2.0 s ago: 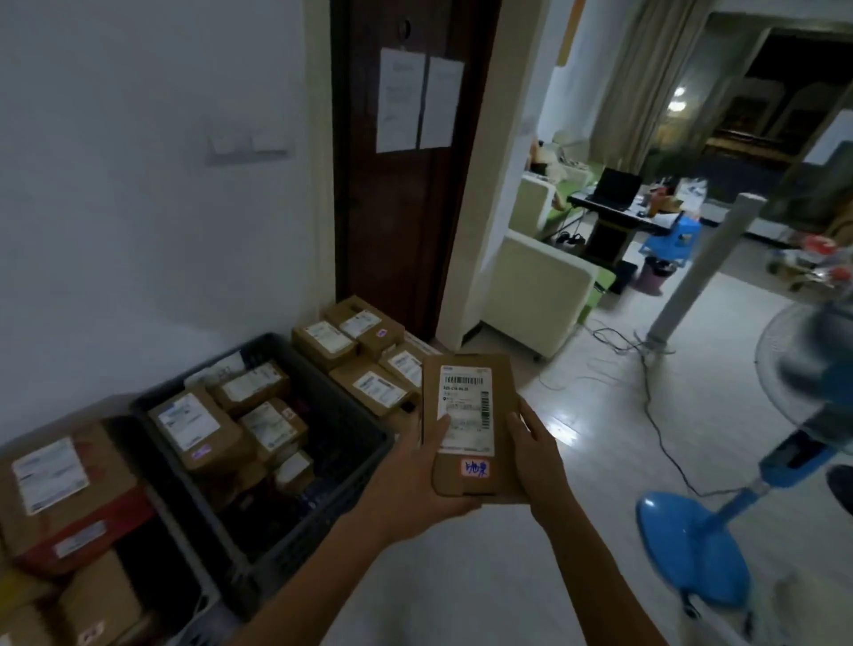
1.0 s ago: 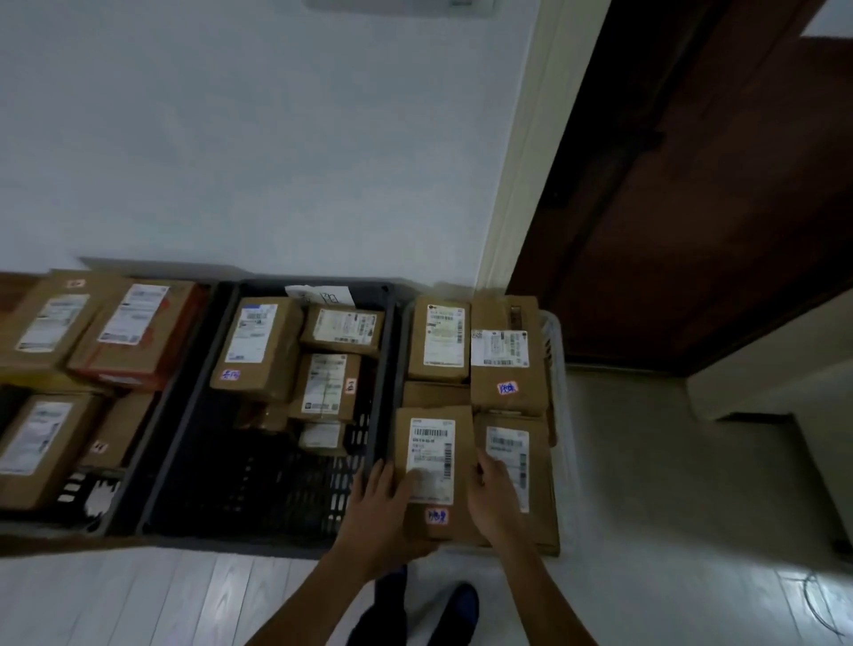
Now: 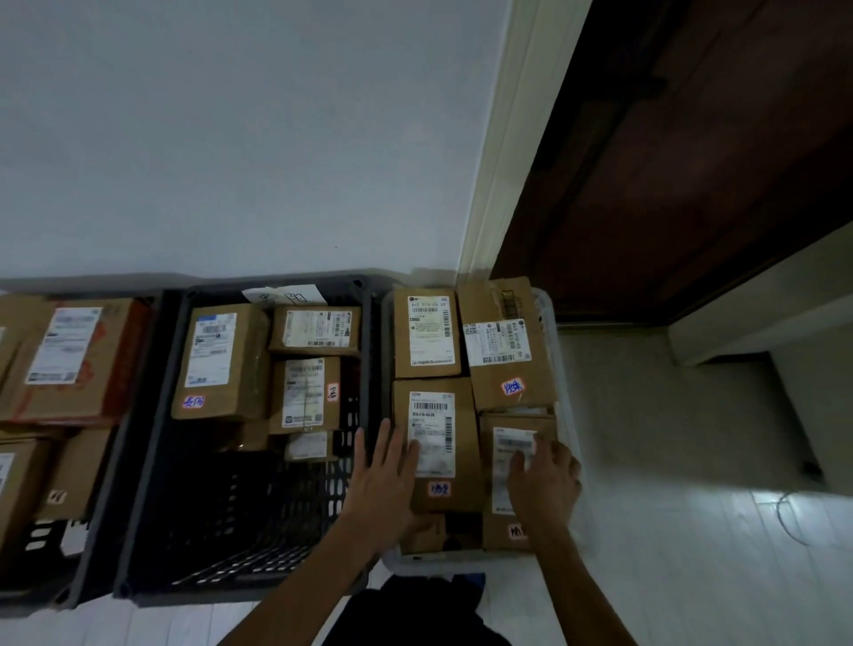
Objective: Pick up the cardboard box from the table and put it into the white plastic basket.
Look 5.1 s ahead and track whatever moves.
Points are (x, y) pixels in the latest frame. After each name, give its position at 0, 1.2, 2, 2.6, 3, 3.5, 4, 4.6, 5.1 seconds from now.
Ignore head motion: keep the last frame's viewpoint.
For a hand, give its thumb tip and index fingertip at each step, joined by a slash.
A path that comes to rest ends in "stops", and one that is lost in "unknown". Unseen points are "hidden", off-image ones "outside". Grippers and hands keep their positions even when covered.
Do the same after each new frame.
left hand: (444, 515)/(404, 452) (455, 445)/(432, 388) (402, 248)/(263, 78) unknown
right hand: (516, 453)/(533, 436) (528, 401)/(544, 385) (532, 179)/(545, 93) unknown

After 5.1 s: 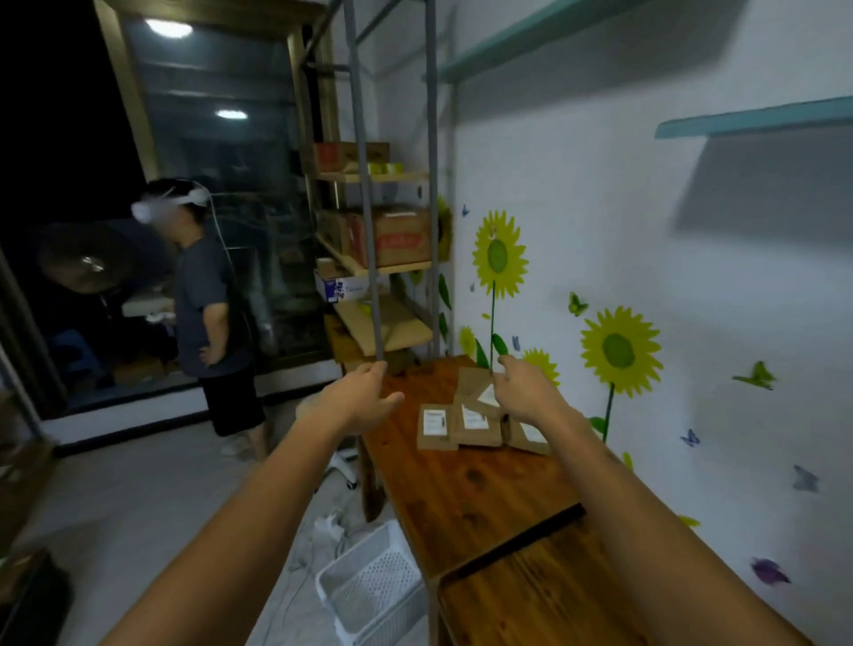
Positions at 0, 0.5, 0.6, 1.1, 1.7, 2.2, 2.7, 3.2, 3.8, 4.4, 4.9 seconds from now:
flat cardboard box with blue-lettered sticker above the label: (484, 392) (484, 392) (484, 392) (489, 382) (494, 370) (441, 325) (397, 322) (395, 328) (389, 324) (417, 316) (380, 327)
left hand: (404, 390)/(384, 358) (435, 359)/(432, 347) (440, 356)/(442, 350) (478, 375)/(476, 383) (479, 366)/(479, 356) (418, 329)/(422, 317) (404, 312)/(415, 298) (406, 292)/(412, 295) (383, 321)/(396, 303) (395, 316)/(403, 313) (404, 290)/(411, 286)
right hand: (503, 379)/(504, 376) (487, 357)/(492, 364) (484, 362)/(488, 367) (499, 388)/(503, 397) (491, 386)/(503, 384) (437, 340)/(453, 333) (399, 321)/(434, 302) (401, 328)/(411, 334) (390, 321)/(401, 326) (402, 327)/(414, 337) (383, 325)/(402, 324)

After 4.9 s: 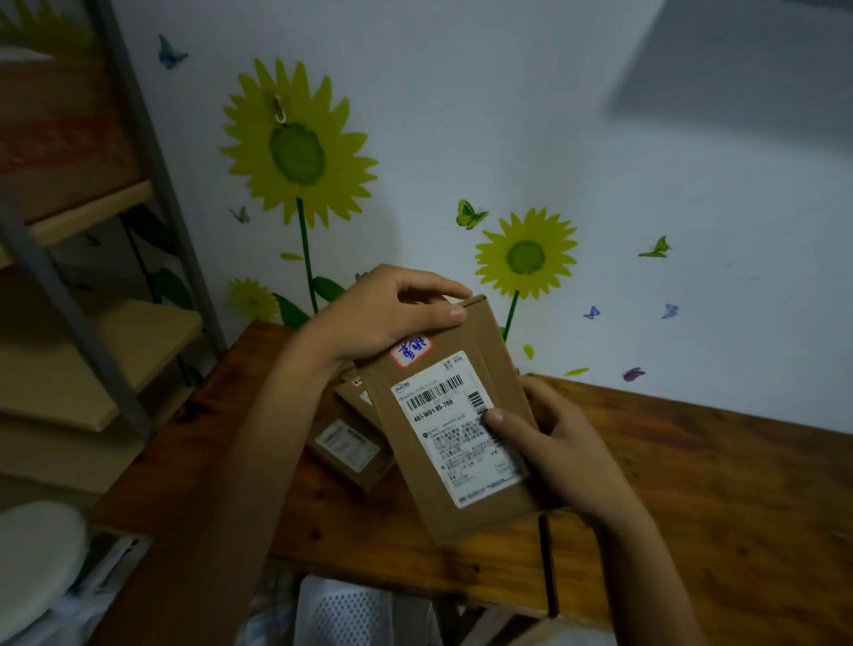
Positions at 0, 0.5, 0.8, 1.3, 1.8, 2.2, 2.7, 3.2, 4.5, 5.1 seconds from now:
flat cardboard box with blue-lettered sticker above the label: (456, 420) (466, 417) (484, 421) (492, 439) (511, 468) (599, 459) outside outside outside outside
left hand: (461, 306)/(467, 288) (431, 394)/(430, 359) (452, 454)/(439, 388) (457, 444)/(447, 409) (475, 385)/(458, 385) (541, 477)/(534, 448) outside outside outside outside
right hand: (485, 417)/(484, 381) (502, 415)/(497, 395) (514, 414)/(510, 397) (520, 430)/(511, 409) (528, 455)/(518, 429) (605, 463)/(587, 442) outside outside outside outside

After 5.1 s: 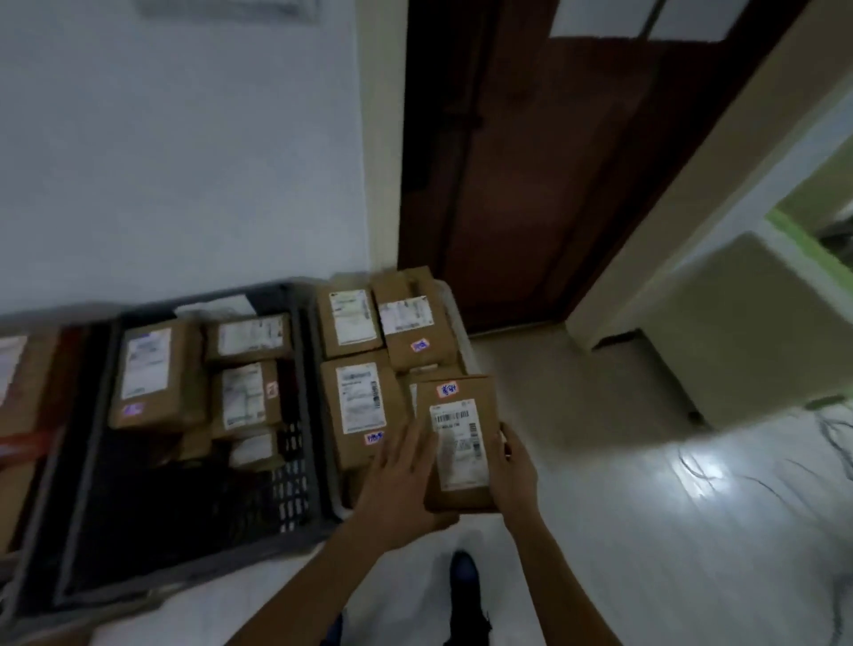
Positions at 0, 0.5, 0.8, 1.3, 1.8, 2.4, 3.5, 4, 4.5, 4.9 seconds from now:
flat cardboard box with blue-lettered sticker above the label: (458, 444) (446, 404) (443, 406) (444, 442) hidden hidden hidden hidden hidden hidden
left hand: (462, 513)/(434, 424) (448, 468)/(419, 415) (448, 469)/(419, 414) (278, 394)/(258, 361) unknown
right hand: (491, 436)/(480, 441) (462, 403)/(461, 400) (458, 398)/(458, 399) (328, 352)/(336, 329) outside unknown

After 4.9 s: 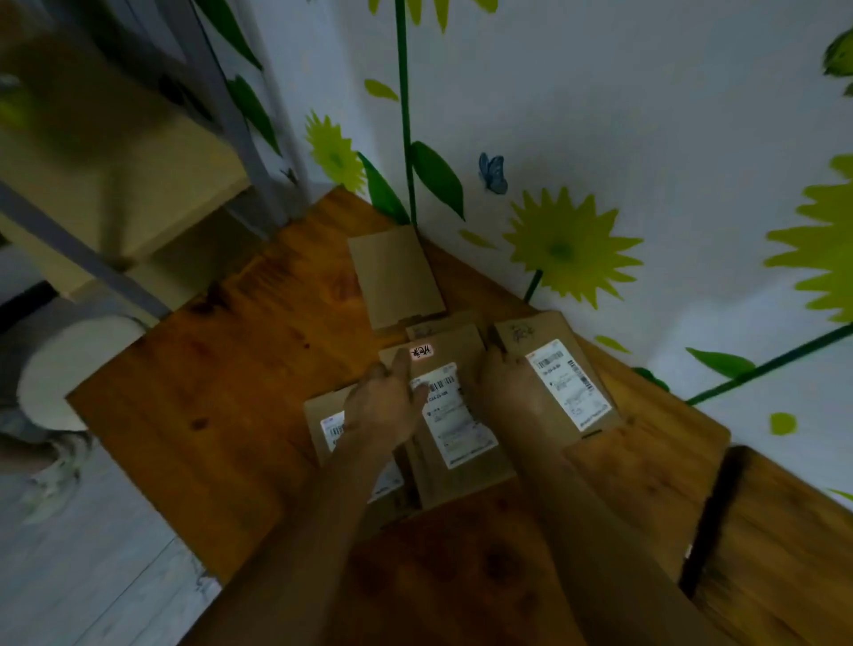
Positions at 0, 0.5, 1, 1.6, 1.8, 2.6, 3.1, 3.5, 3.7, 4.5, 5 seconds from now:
wide flat cardboard box with black-lettered sticker: (450, 416) (426, 399) (267, 645) outside hidden hidden hidden hidden hidden hidden hidden
left hand: (428, 379)/(405, 345) (393, 335)/(354, 288) unknown
right hand: (463, 362)/(487, 362) (459, 340)/(491, 360) unknown

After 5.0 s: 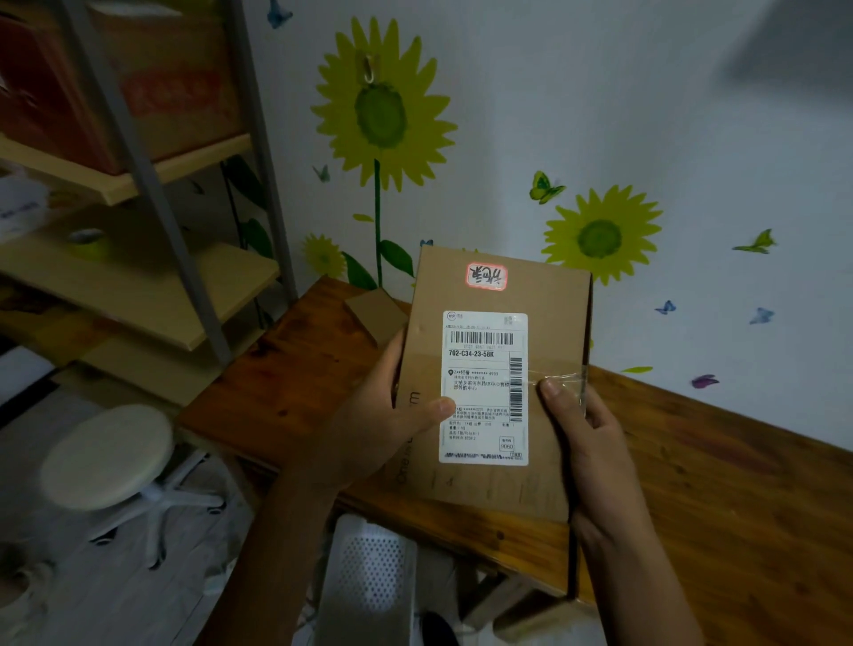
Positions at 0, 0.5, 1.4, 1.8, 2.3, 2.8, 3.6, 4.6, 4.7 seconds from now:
wide flat cardboard box with black-lettered sticker: (490, 382) (495, 385) (763, 453) outside outside hidden outside outside outside
left hand: (450, 399)/(437, 325) (457, 422)/(435, 344) (748, 406)/(721, 385) outside outside unknown
right hand: (544, 388)/(533, 374) (546, 394)/(535, 380) (843, 479)/(812, 461) outside unknown

